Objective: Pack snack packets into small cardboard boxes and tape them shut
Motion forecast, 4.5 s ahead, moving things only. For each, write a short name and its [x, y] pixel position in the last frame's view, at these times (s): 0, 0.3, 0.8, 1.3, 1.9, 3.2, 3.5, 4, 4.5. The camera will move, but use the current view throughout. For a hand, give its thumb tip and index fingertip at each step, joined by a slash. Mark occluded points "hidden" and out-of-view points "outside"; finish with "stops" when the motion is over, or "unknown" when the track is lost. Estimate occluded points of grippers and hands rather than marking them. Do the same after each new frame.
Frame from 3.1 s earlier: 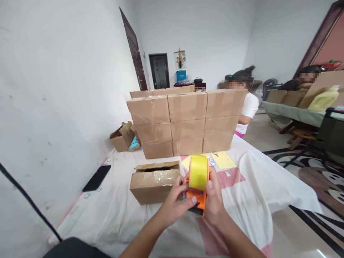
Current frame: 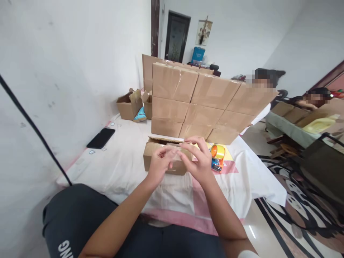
strip of clear tape: [173, 148] [178, 155] [185, 160] [208, 140] [161, 143] [168, 150] [171, 152] [169, 151] [168, 148]
left hand: [178, 149]/[178, 154] [185, 160]/[185, 164] [192, 169]/[190, 165] [175, 159]/[175, 158] [163, 161]/[160, 135] [166, 170]/[165, 147] [166, 170]/[165, 148] [166, 172]/[165, 148] [166, 160]/[165, 148]
right hand: [181, 152]/[180, 144] [183, 156]/[177, 154] [185, 154]/[184, 159] [260, 118]/[255, 124] [160, 139]/[163, 141] [170, 141]/[172, 144] [172, 149]/[175, 152] [169, 143]/[172, 146] [166, 140]/[169, 143]

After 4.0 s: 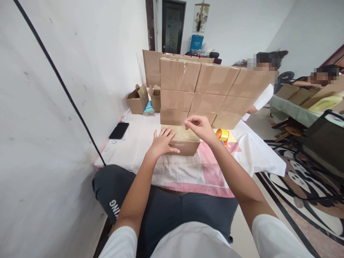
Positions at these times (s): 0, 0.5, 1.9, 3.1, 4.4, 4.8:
small cardboard box: [181, 140] [181, 141] [182, 139] [182, 139] hidden [262, 170]
left hand: [180, 150]/[176, 132] [179, 141]/[176, 132] [182, 140]/[180, 133] [182, 139]/[181, 132] unknown
right hand: [183, 122]/[185, 126] [180, 121]/[182, 124] [175, 123]/[178, 124] [175, 120]/[176, 123] unknown

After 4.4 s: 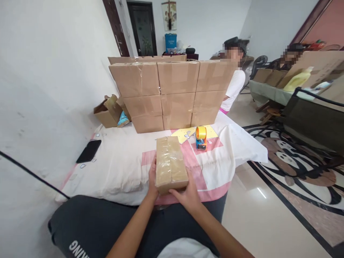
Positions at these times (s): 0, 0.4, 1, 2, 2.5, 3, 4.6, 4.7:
small cardboard box: hidden [243, 162] [236, 118] [228, 115] [224, 113] stops
small cardboard box: [108, 113] [108, 113] [108, 113] [108, 113] [108, 113] [102, 110] [161, 152] [163, 152]
blue snack packet: [123, 119] [123, 119] [123, 119] [123, 119] [123, 119] [116, 118] [192, 114] [181, 116]

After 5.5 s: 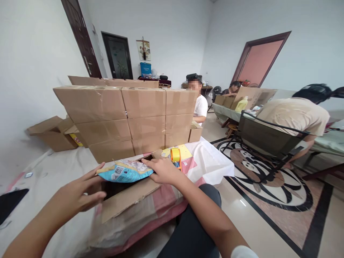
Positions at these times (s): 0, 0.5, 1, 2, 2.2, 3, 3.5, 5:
small cardboard box: [128, 190] [127, 189] [127, 188] [125, 181] [125, 179] [129, 179] [128, 179] [130, 177]
blue snack packet: [125, 172] [131, 181] [124, 181] [124, 181] [124, 181] [124, 181] hidden hidden
left hand: [106, 190]/[109, 179] [107, 186]/[106, 176] [96, 188]/[98, 183] [104, 195]/[99, 174] [111, 198]/[110, 176] [119, 211]/[118, 180] [106, 189]/[96, 172] [128, 198]/[132, 181]
right hand: [150, 174]/[142, 161] [155, 168]/[145, 169] [158, 162]/[155, 158] [144, 169]/[143, 154] [145, 168]/[142, 154] [146, 164]/[144, 154] [153, 157]/[149, 155] [174, 152]/[175, 152]

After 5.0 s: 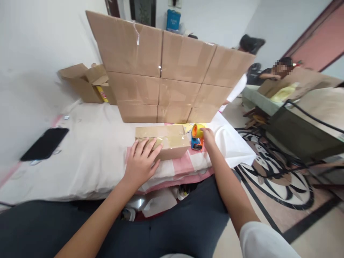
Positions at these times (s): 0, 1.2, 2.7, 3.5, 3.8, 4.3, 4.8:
orange and blue tape dispenser with yellow roll: [198, 137] [207, 134] [215, 134] [215, 136] [217, 137] [216, 134] [206, 139]
small cardboard box: [162, 141] [172, 146] stops
left hand: [158, 159]/[162, 146] [173, 176]/[178, 176] [210, 126]/[200, 133] [209, 129]/[206, 129] [211, 128]/[205, 130] [215, 94]/[207, 98] unknown
right hand: [200, 128]/[201, 128] [212, 123]/[207, 125] [221, 121]/[214, 127] [207, 134]/[211, 138] [207, 136]/[212, 138] [210, 138]/[213, 139] [201, 126]/[198, 132]

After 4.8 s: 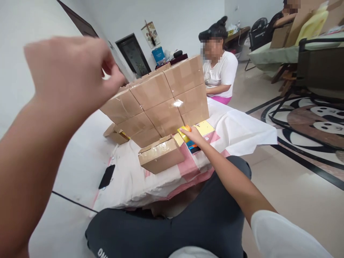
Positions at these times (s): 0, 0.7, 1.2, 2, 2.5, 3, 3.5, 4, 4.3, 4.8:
orange and blue tape dispenser with yellow roll: [188, 138] [191, 128] [190, 124] [187, 125] [184, 125] [179, 132] [177, 135] [177, 133] [178, 130] [178, 129]
left hand: [112, 66]/[110, 66] [127, 106]/[123, 111] unknown
right hand: [180, 130]/[184, 134] [186, 125]/[191, 128] [179, 145]/[191, 141] [177, 144]/[188, 141] [177, 141]/[186, 141] [171, 150]/[180, 148] [168, 159]/[181, 152] [172, 150]/[180, 148] [174, 145]/[183, 145] [173, 143]/[184, 143]

